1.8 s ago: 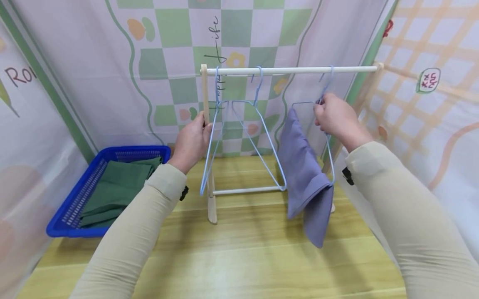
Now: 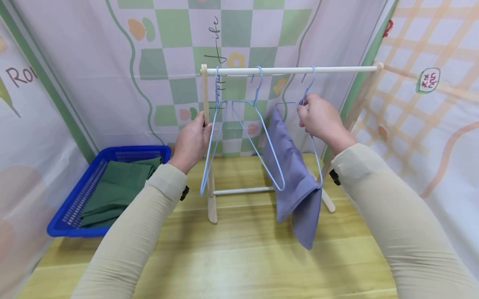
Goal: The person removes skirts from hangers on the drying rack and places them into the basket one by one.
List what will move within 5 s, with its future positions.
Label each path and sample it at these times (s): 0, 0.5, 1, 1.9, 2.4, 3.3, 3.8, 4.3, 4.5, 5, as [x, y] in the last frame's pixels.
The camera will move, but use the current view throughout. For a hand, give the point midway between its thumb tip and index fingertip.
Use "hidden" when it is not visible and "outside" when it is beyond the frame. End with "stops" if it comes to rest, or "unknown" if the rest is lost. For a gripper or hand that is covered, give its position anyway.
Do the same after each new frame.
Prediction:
purple skirt: [294, 176] [289, 176] [284, 176] [274, 176] [268, 176] [262, 177] stops
light blue wire hanger: [304, 129] [298, 129] [293, 129] [282, 130] [275, 130] [268, 130] stops
left hand: [221, 125] [222, 124] [221, 123] [221, 124] [221, 123] [218, 123] [213, 156] [235, 174] [243, 175] [249, 176]
right hand: [311, 106] [305, 106] [299, 107] [288, 107] [281, 107] [274, 108] stops

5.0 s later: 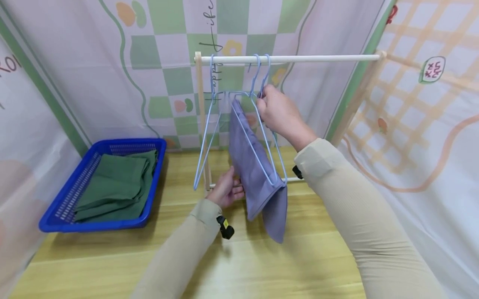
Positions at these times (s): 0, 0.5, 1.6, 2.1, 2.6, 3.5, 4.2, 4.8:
purple skirt: [257, 170] [256, 170] [252, 170] [250, 172] [250, 175] [252, 178] [247, 181] [239, 180]
left hand: [246, 169] [246, 172] [236, 164] [231, 161] [229, 160] [231, 163] [213, 171] [197, 174]

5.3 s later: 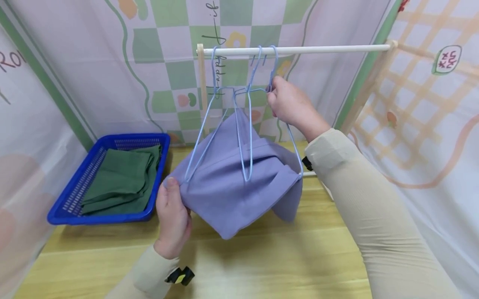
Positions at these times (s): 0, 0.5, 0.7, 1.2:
purple skirt: [236, 176] [230, 173] [224, 173] [212, 184]
left hand: [186, 178] [166, 171] [158, 171] [133, 163]

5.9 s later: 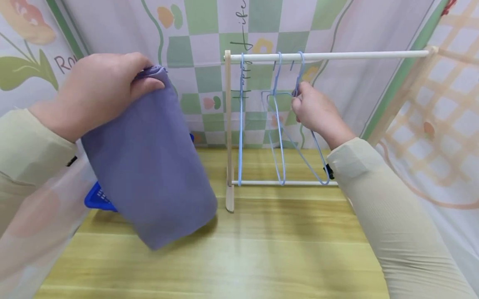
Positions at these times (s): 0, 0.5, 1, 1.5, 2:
purple skirt: [151, 162] [143, 154] [151, 127] [170, 124] [172, 128]
left hand: [158, 82] [138, 74] [129, 49] [152, 44] [168, 63]

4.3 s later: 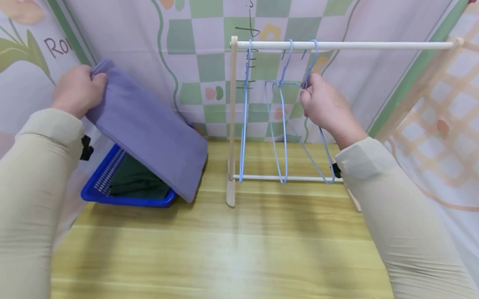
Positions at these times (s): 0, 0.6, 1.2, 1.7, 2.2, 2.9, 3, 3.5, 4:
purple skirt: hidden [136, 147] [131, 153] [127, 154] [134, 160] [158, 166] stops

